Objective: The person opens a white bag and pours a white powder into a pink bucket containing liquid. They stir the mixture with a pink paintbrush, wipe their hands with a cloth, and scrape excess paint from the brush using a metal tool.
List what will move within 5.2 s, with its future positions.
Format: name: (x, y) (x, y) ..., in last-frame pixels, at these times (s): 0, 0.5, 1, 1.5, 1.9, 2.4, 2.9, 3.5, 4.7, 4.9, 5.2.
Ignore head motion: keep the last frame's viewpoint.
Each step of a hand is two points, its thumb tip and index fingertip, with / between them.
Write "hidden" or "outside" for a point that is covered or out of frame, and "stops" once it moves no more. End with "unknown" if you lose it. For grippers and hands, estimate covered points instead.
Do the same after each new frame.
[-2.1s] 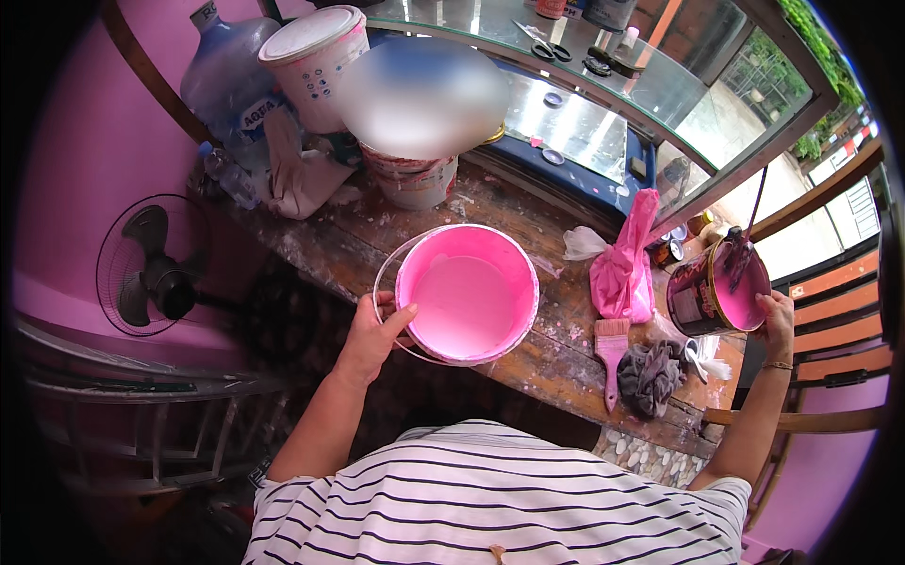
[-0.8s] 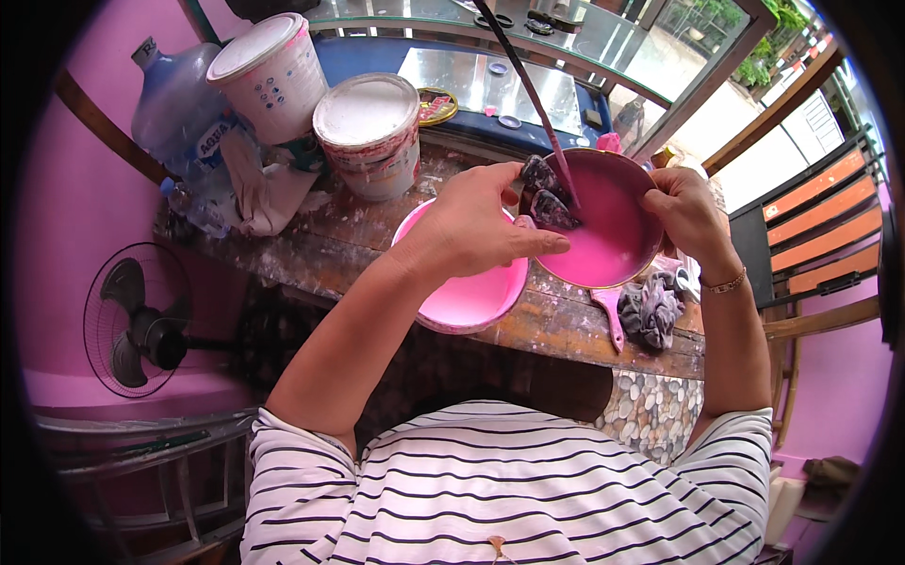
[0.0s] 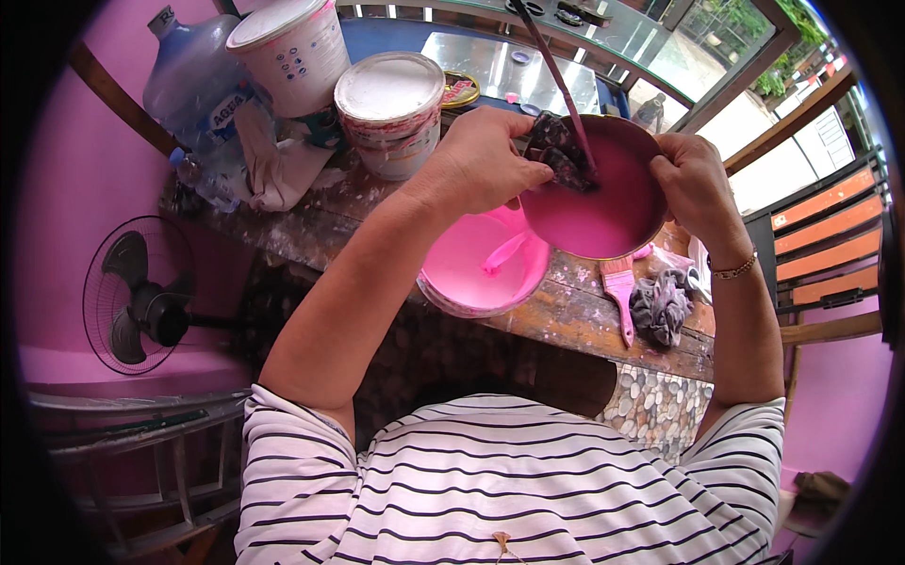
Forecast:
pink paint bucket: (482, 264) (482, 264) (482, 264) (482, 264) (482, 264) (482, 264) (479, 245) stops
dark paint can with stirring stick: (593, 188) (592, 188) (629, 186) (740, 210) (710, 218) (692, 211) stops
pink paintbrush: (619, 290) (619, 290) (619, 290) (619, 290) (619, 290) (619, 290) (619, 290) (618, 288) (468, 285) (490, 256) (466, 279)
left hand: (544, 176)/(546, 159) (541, 175)/(541, 161) (593, 147)/(559, 122) (327, 245)/(333, 242) (361, 257)/(374, 260) (362, 254)/(381, 259) (375, 245)/(394, 250) (417, 276)/(411, 251) (436, 278)/(424, 260) stops
right hand: (658, 156)/(644, 154) (657, 153)/(639, 154) (695, 195)/(687, 193) (769, 245)/(768, 241) (734, 247)/(734, 246) (715, 233)/(716, 233) (708, 231)/(707, 233) (621, 335)/(632, 331) (492, 269)/(494, 264) (504, 246)/(507, 244) (489, 269)/(489, 263)

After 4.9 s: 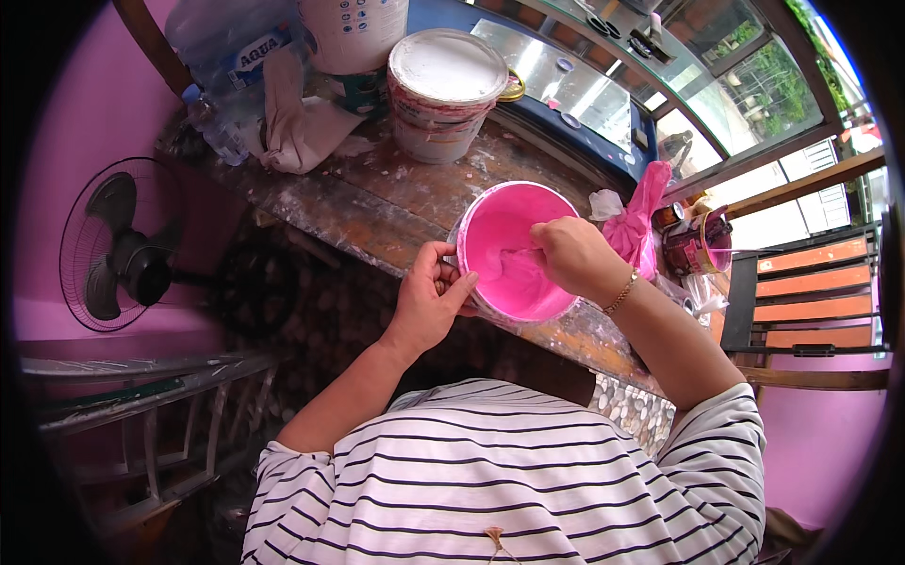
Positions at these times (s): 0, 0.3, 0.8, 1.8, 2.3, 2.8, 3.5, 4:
pink paintbrush: (523, 261) (497, 281) (503, 284) (515, 284) (518, 282) (527, 255) (494, 286) (498, 281)
right hand: (539, 254)/(541, 253) (521, 275)/(522, 269) (525, 274)/(529, 268) (532, 268)/(536, 263) (536, 267)/(536, 262) (541, 254)/(545, 248) (520, 282)/(518, 271) (523, 275)/(525, 270)

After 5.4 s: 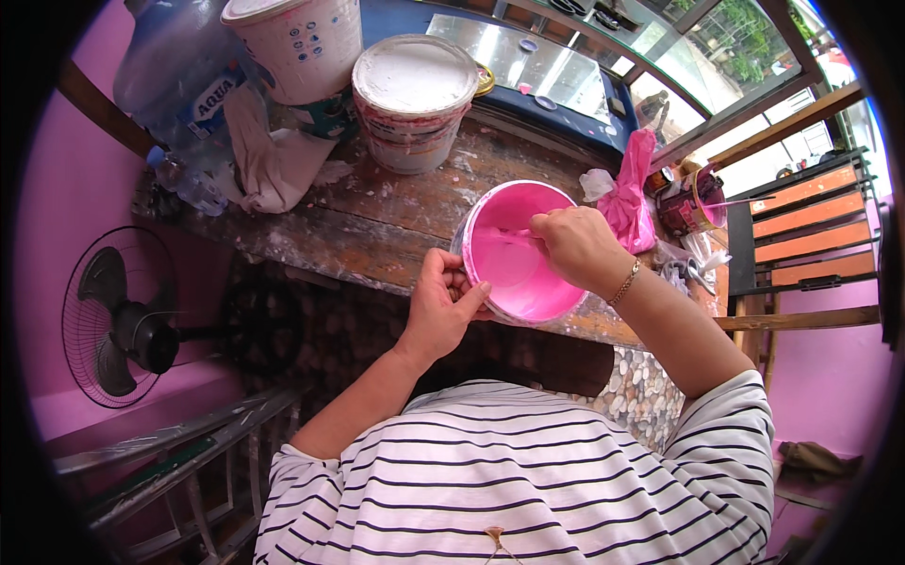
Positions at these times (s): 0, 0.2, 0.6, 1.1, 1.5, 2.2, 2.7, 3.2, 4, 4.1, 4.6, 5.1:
pink paintbrush: (512, 236) (507, 273) (521, 277) (518, 279) (521, 278) (496, 237) (538, 260) (565, 257) (550, 256) (554, 253) (565, 242) (559, 252)
right hand: (541, 245)/(548, 244) (528, 269)/(535, 268) (537, 269)/(544, 265) (536, 268)/(534, 264) (532, 260)/(533, 258) (520, 242)/(520, 239) (598, 242)/(588, 231) (622, 265)/(618, 252) (612, 264)/(610, 247) (614, 261)/(613, 245) (630, 270)/(623, 256) (624, 271)/(614, 255)

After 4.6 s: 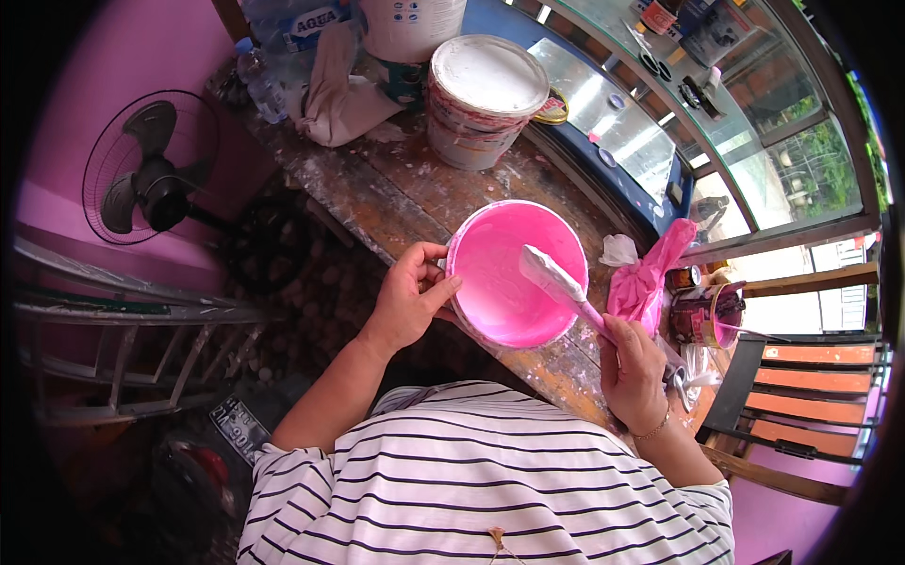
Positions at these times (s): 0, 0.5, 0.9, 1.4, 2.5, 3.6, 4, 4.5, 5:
pink paint bucket: (516, 273) (517, 272) (516, 274) (521, 262) (510, 251) stops
pink paintbrush: (559, 282) (548, 290) (544, 288) (543, 285) (507, 226) (508, 222) (515, 218) (513, 279) (525, 250)
left hand: (461, 277)/(454, 258) (460, 277)/(454, 257) (459, 277)/(453, 256) (463, 252)/(461, 235) (468, 297)/(438, 240) (401, 312)/(388, 280) (390, 308)/(379, 280) unknown
right hand: (610, 339)/(608, 321) (603, 338)/(600, 316) (600, 333)/(595, 314) (596, 328)/(592, 312) (531, 238)/(533, 241) (532, 238)/(533, 241) (550, 229)/(545, 229) (539, 264)/(548, 271) (541, 259)/(546, 264)

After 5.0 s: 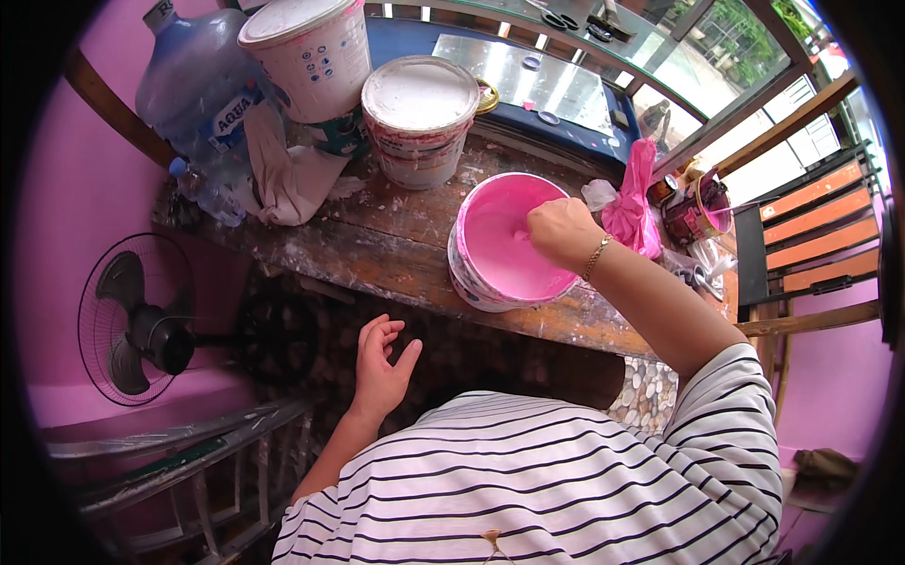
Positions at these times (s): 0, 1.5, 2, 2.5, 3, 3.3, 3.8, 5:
pink paintbrush: (520, 234) (532, 241) (528, 243) (517, 252) (518, 264) (518, 271) (520, 257) hidden
left hand: (418, 347)/(401, 326) (461, 345)/(442, 327) (476, 349)/(459, 338) (487, 329)/(461, 314) (500, 296)/(463, 276) stops
right hand: (538, 236)/(544, 238) (555, 229)/(554, 230) (553, 219)/(551, 224) (528, 228)/(528, 231) (513, 225)/(514, 227) (524, 249)/(526, 249) stops

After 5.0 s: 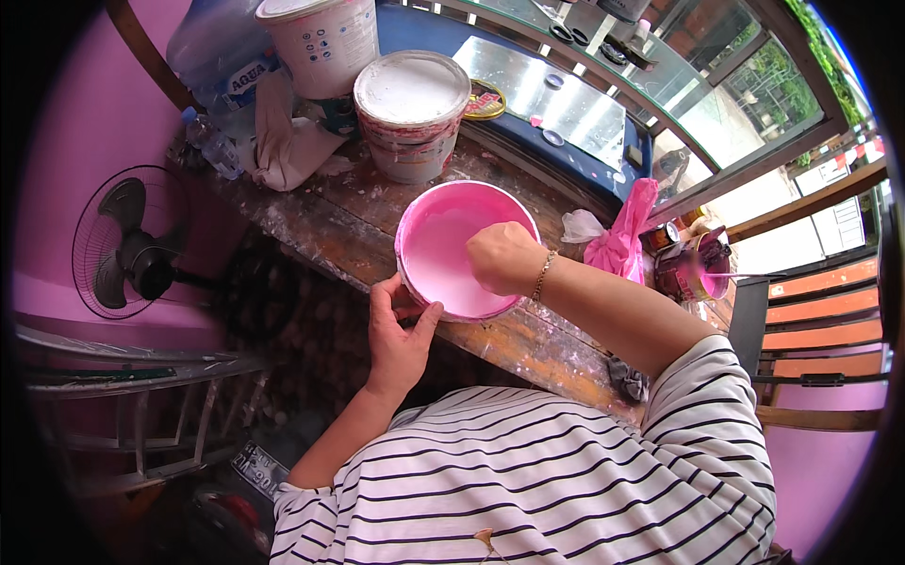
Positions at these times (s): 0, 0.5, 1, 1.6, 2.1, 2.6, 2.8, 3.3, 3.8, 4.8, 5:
pink paintbrush: hidden hidden hidden (465, 290) (435, 289) (441, 284) (440, 288) (438, 279) (437, 278) (456, 272) (459, 261)
metal scraper knife with dark handle: hidden hidden hidden hidden hidden hidden (708, 237) (714, 282) (728, 299) (604, 257) (474, 278)
left hand: (436, 306)/(410, 278) (435, 306)/(409, 277) (440, 306)/(411, 276) (456, 272)/(485, 303) (412, 304)/(410, 322) (410, 307)/(405, 317) (405, 313)/(403, 324) (407, 306)/(401, 316) (406, 290)/(389, 310) (431, 292)/(425, 298) (426, 289)/(418, 296)
right hand: (481, 265)/(485, 267) (470, 259)/(475, 259) (474, 254)/(478, 254) (471, 332)/(479, 312) (714, 250)/(711, 245) (699, 238)/(713, 246) (702, 244)/(719, 246) (726, 281)/(730, 282) (732, 311)/(736, 305) (627, 325)/(631, 301) (523, 337)/(523, 306)

